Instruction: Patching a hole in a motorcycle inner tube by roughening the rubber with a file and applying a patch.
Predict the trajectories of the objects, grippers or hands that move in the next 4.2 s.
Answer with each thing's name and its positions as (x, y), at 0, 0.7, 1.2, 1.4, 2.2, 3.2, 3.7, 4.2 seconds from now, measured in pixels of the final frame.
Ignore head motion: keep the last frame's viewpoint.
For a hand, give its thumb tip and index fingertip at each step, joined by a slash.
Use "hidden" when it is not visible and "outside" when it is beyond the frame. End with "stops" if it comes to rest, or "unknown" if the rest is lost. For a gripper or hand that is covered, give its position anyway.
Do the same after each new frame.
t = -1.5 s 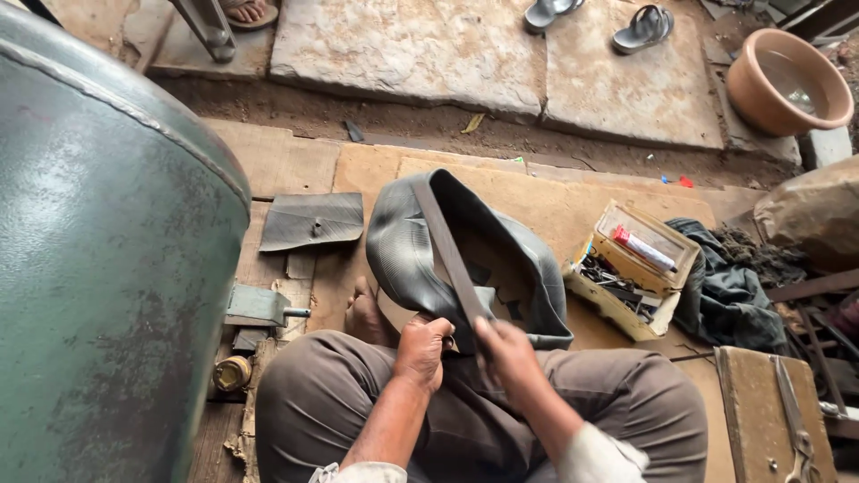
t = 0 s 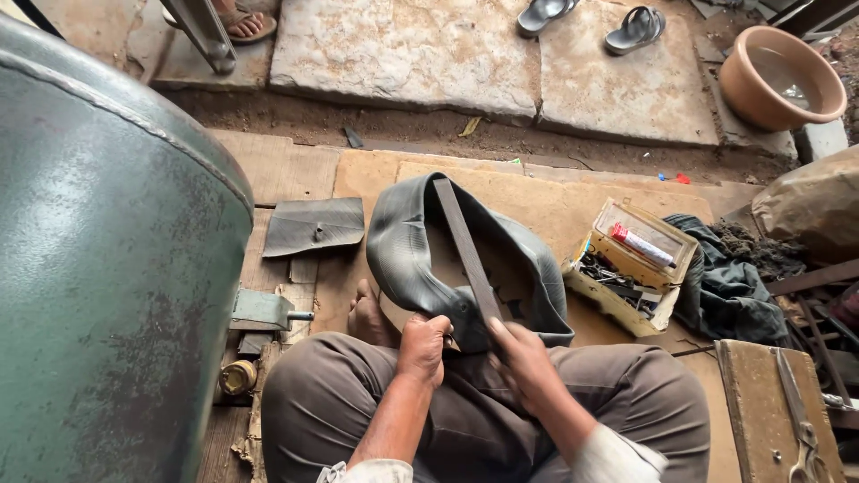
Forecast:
long flat metal file: (468, 255) (466, 262) (456, 261) (481, 277) (477, 295) (476, 294) (476, 294) (459, 252)
left hand: (451, 324)/(450, 324) (453, 324)/(454, 321) (458, 325)/(461, 320) (457, 323)/(458, 323) (455, 306)/(463, 306) (430, 298)/(438, 302) (455, 317)/(453, 308) (457, 331)/(459, 319)
right hand: (495, 327)/(493, 351) (502, 334)/(503, 360) (490, 331)/(489, 355) (514, 349)/(512, 376) (511, 366)/(512, 387) unknown

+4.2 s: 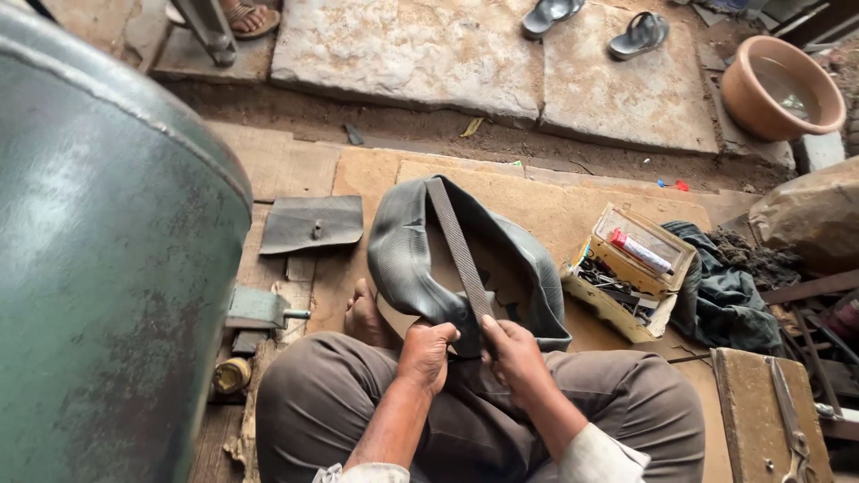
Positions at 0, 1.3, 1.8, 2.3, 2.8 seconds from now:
long flat metal file: (460, 254) (458, 255) (473, 300) (489, 370) (497, 298)
right hand: (489, 326)/(487, 349) (488, 323)/(486, 351) (505, 381)/(501, 405) (529, 437)/(529, 454) (530, 371)/(525, 402)

